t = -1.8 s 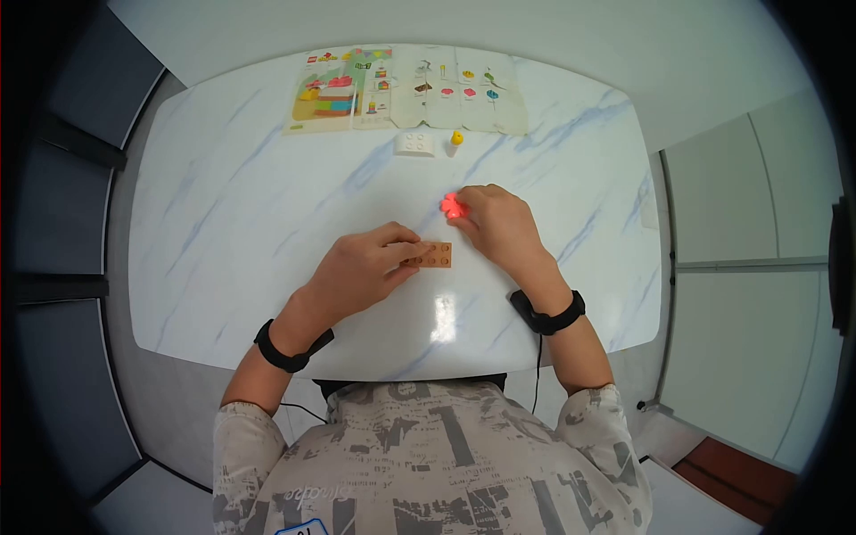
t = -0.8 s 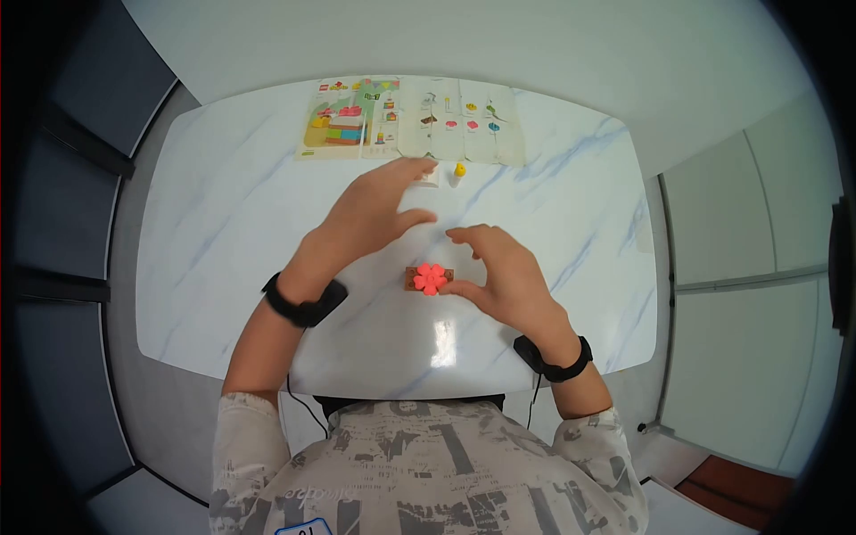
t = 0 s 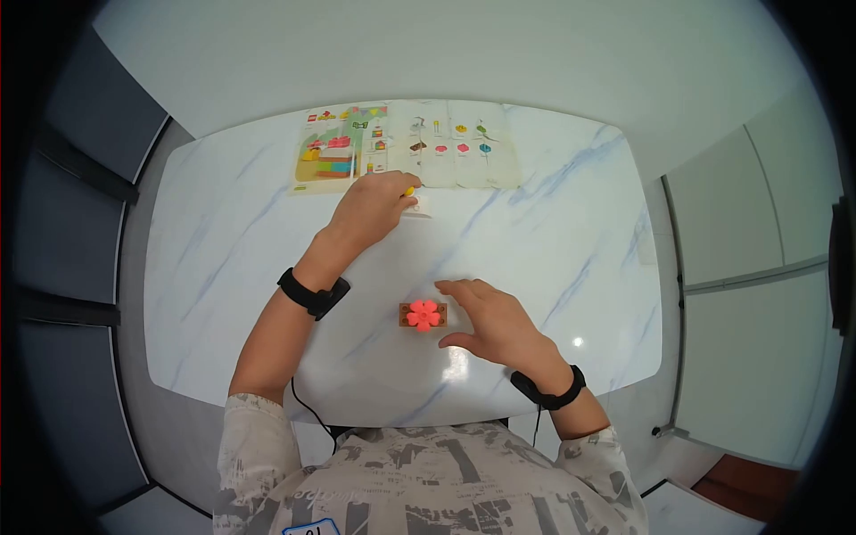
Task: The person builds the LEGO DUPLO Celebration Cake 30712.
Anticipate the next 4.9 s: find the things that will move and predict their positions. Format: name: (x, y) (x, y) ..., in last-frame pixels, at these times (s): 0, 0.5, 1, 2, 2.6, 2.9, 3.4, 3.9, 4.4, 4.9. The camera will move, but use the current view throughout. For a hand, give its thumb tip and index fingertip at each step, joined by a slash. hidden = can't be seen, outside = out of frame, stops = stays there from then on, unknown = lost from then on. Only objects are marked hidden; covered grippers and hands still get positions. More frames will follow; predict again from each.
coral pink flower piece: (424, 314) (474, 273) (499, 240) (495, 237) (495, 237) (495, 237) (495, 237) (495, 237) (495, 237) (457, 292)
toy candle with yellow flame: (409, 193) (400, 214) (390, 236) (389, 234) (389, 234) (389, 234) (393, 229) (444, 202) stops
white curved brick: (416, 207) (416, 207) (391, 245) (391, 245) (391, 245) (391, 245) (386, 243) (404, 213) stops
brown 2x4 plate: (420, 316) (470, 275) (492, 243) (488, 243) (488, 243) (488, 243) (488, 243) (486, 242) (485, 241) (447, 294)
left hand: (413, 200)/(415, 184) (406, 205)/(410, 197) (390, 255)/(395, 200) (319, 353)/(310, 308) (312, 341)/(296, 294) (375, 282)/(368, 233) (398, 259)/(390, 238) (403, 228)/(402, 203) (401, 233)/(398, 191) (450, 309)/(444, 285)
right hand: (444, 342)/(441, 285) (473, 290)/(478, 265) (494, 261)/(499, 235) (519, 302)/(534, 258) (526, 305)/(560, 261) (493, 273)/(502, 214) (387, 243)/(398, 229) (442, 215)/(452, 202) (486, 251)/(495, 223) (461, 309)/(463, 286)

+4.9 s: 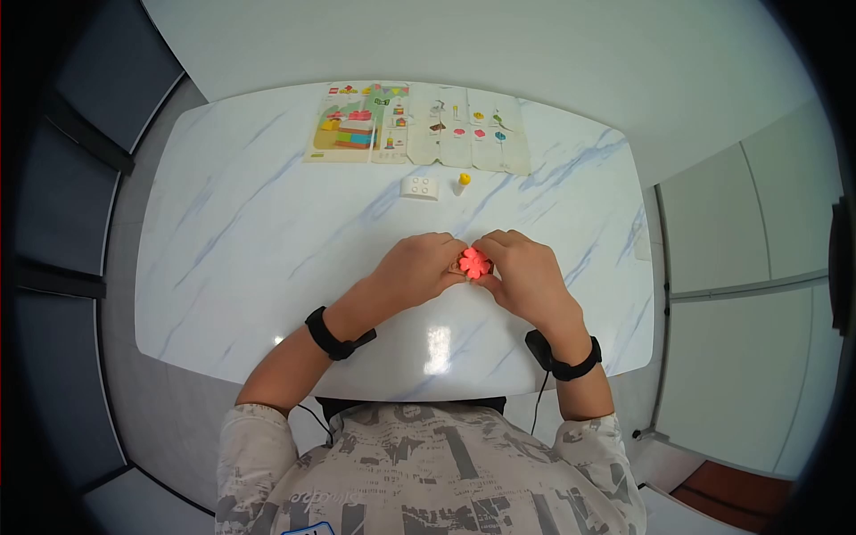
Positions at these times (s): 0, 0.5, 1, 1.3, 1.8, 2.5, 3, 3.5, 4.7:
coral pink flower piece: (473, 262) (465, 238) stops
brown 2x4 plate: (463, 265) (440, 290) (442, 290) (434, 288) (415, 246) stops
blue square brick: hidden hidden hidden hidden (421, 297) (429, 289) (524, 222) (517, 231) (521, 199)
lime green square brick: hidden hidden hidden hidden (444, 298) (447, 293) (542, 232) (535, 239) (541, 283)
coral pink square brick: hidden hidden hidden hidden hidden (421, 304) (510, 223) (503, 230) (497, 294)
left hand: (463, 280)/(459, 257) (428, 305)/(428, 279) (432, 306)/(431, 279) (433, 305)/(430, 279) (420, 312)/(420, 281) (428, 309)/(423, 275) (398, 290)/(403, 263) (437, 291)/(439, 255) (506, 312)/(503, 275)
right hand: (476, 280)/(480, 257) (466, 256)/(470, 228) (449, 311)/(452, 279) (447, 305)/(453, 286) (421, 260)/(429, 240) (435, 307)/(445, 286) (514, 243)/(528, 226) (512, 248)/(523, 227) (536, 294)/(542, 276)

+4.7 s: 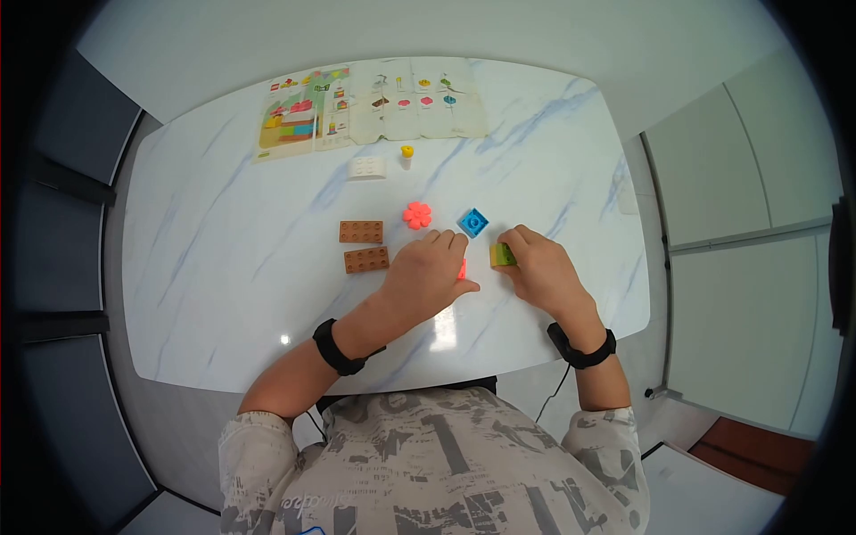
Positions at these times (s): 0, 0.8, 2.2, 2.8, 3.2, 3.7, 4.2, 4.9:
lime green square brick: (507, 253) (528, 227) (512, 172) stops
coral pink square brick: (461, 270) (453, 268) (490, 228) (481, 218) (481, 218) (481, 218) (475, 223) (512, 168)
yellow square brick: (496, 255) (498, 253) (510, 216) (509, 218) (509, 220) (498, 211) (485, 218) (523, 162)
left hand: (470, 289)/(462, 249) (454, 232)/(476, 224) (481, 234)/(483, 206) (373, 277)/(370, 217) stops
right hand: (503, 266)/(507, 246) (521, 243)/(523, 218) (508, 228)/(512, 204) (481, 233)/(481, 199) (496, 240)/(496, 202) (498, 229)/(494, 200) (486, 234)/(487, 216) (525, 178)/(522, 164)

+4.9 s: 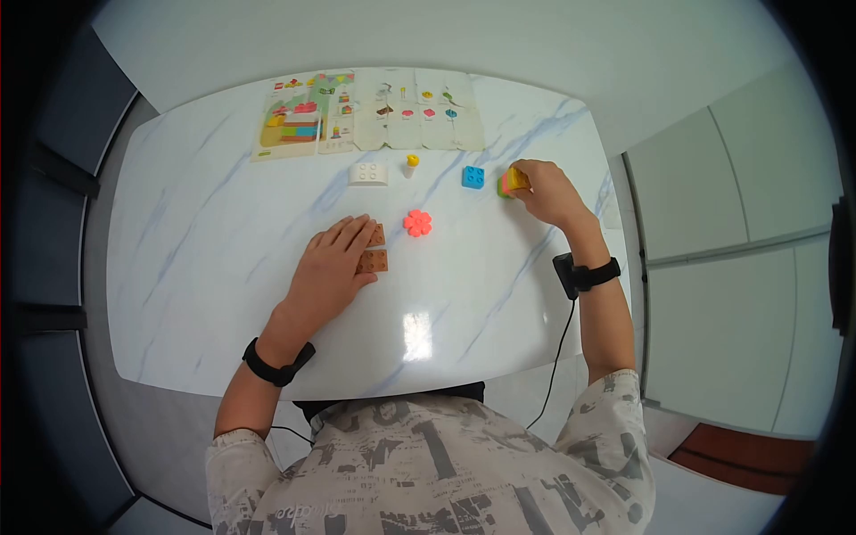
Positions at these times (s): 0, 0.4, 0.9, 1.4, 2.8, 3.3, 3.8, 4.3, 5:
toy candle with yellow flame: (411, 165) (411, 165) (411, 165) (411, 165) (433, 163) (431, 212) (407, 264) stops
white curved brick: (368, 174) (368, 174) (368, 174) (368, 174) (368, 174) (368, 174) (368, 174) (368, 174) (350, 204)
brown 2x4 plate: (370, 262) (370, 262) (389, 271) (383, 270) stops
blue square brick: (472, 177) (472, 177) (407, 264) hidden (383, 272) stops
lime green square brick: (504, 190) (474, 173) (411, 260) hidden (383, 271) stops
coral pink square brick: (507, 182) (477, 168) (418, 256) (384, 266) hidden hidden hidden hidden hidden
yellow square brick: (518, 177) (487, 161) (432, 250) (397, 264) stops
left hand: (369, 280)/(372, 223) (367, 281)/(363, 219) (382, 311)/(386, 278) (377, 285)/(374, 262) (330, 254)/(331, 234) (331, 253)/(332, 233) (331, 253)/(332, 233) (331, 254)/(333, 231) (348, 219)/(349, 192)
right hand: (519, 191)/(517, 178) (488, 174)/(486, 160) (432, 268)/(426, 230) (397, 282)/(389, 248) (426, 170)/(429, 164) (430, 217)/(430, 211) (408, 272)/(398, 260) (399, 281)/(391, 255) (420, 230)/(424, 213)

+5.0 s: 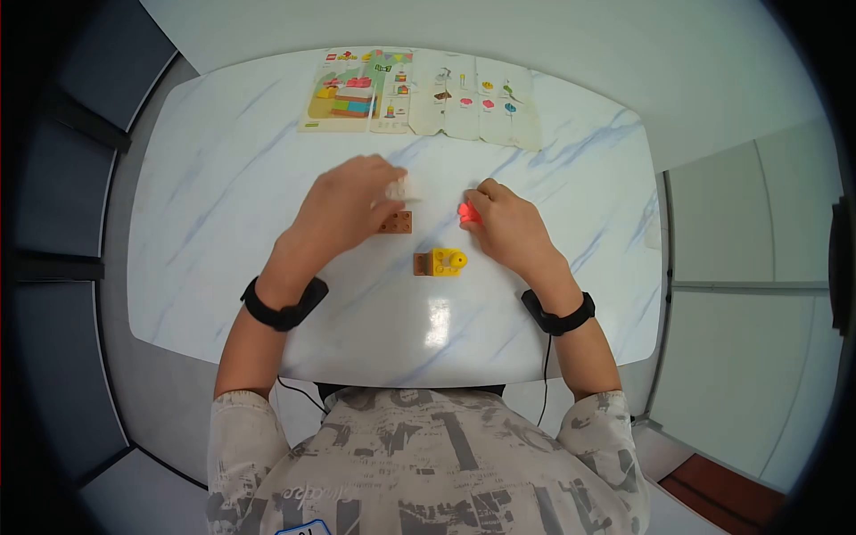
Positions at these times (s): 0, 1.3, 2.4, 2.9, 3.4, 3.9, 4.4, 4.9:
coral pink flower piece: (469, 211) (408, 199) (371, 210) (384, 195) (396, 192) stops
toy candle with yellow flame: (455, 259) (455, 259) (456, 262) (524, 171) (512, 169) stops
white curved brick: (401, 189) (398, 207) (373, 222) (385, 208) (397, 205) stops
brown 2x4 plate: (425, 263) (425, 263) (427, 266) (482, 199) (473, 197) stops
blue square brick: (428, 263) (428, 263) hidden (486, 201) (477, 200) stops
lime green square brick: (430, 263) (430, 263) hidden (492, 198) (483, 198) stops
yellow square brick: (445, 262) (445, 262) (446, 264) (509, 185) (497, 184) stops
left hand: (397, 204)/(401, 177) (414, 218)/(402, 151) (371, 230)/(367, 197) (383, 214)/(381, 182) (395, 214)/(395, 172) (391, 219)/(388, 165) (332, 254)/(300, 184) (400, 237)/(381, 145)
right hand: (469, 224)/(476, 208) (409, 215)/(406, 186) (446, 293)/(440, 253) (499, 215)/(502, 190) (489, 214)/(493, 190) (490, 221)/(496, 179) unknown

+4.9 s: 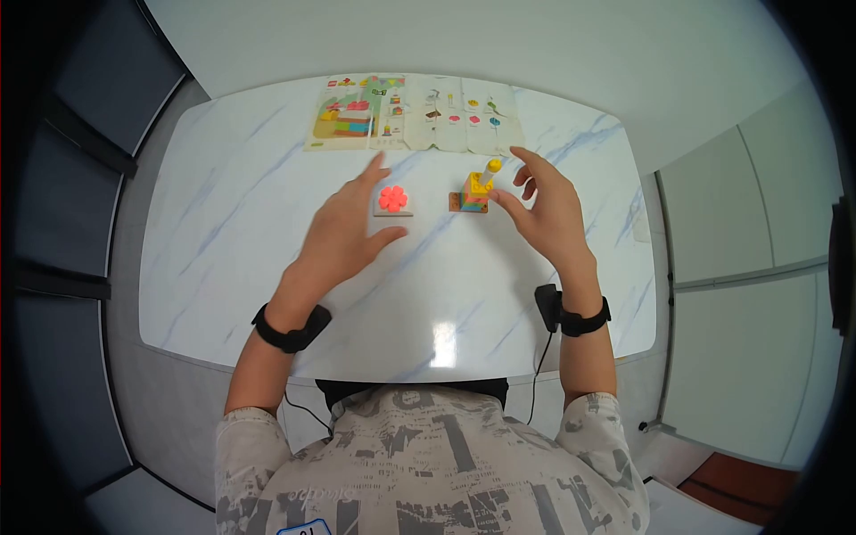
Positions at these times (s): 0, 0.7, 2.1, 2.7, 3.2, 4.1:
coral pink flower piece: (393, 198) (393, 198) (467, 220) stops
toy candle with yellow flame: (491, 170) (498, 174) (464, 168) stops
white curved brick: (393, 210) (393, 210) (409, 199) (423, 187) (412, 143) (410, 168)
brown 2x4 plate: (393, 215) (393, 215) (413, 211) (433, 199) (454, 186) (403, 215)
brown 2x4 plate: (460, 203) (449, 258) (411, 235) stops
yellow square brick: (480, 185) (448, 241) stops
left hand: (397, 234)/(378, 154) (444, 262)/(445, 228) (402, 213)/(403, 189) (418, 207)/(420, 173) (406, 164)/(403, 134) (387, 229)/(397, 204)
right hand: (491, 196)/(512, 157) (490, 180)/(500, 175) (465, 244)/(464, 214) (435, 209)/(438, 184) (457, 197)/(468, 173) (438, 269)/(443, 202)

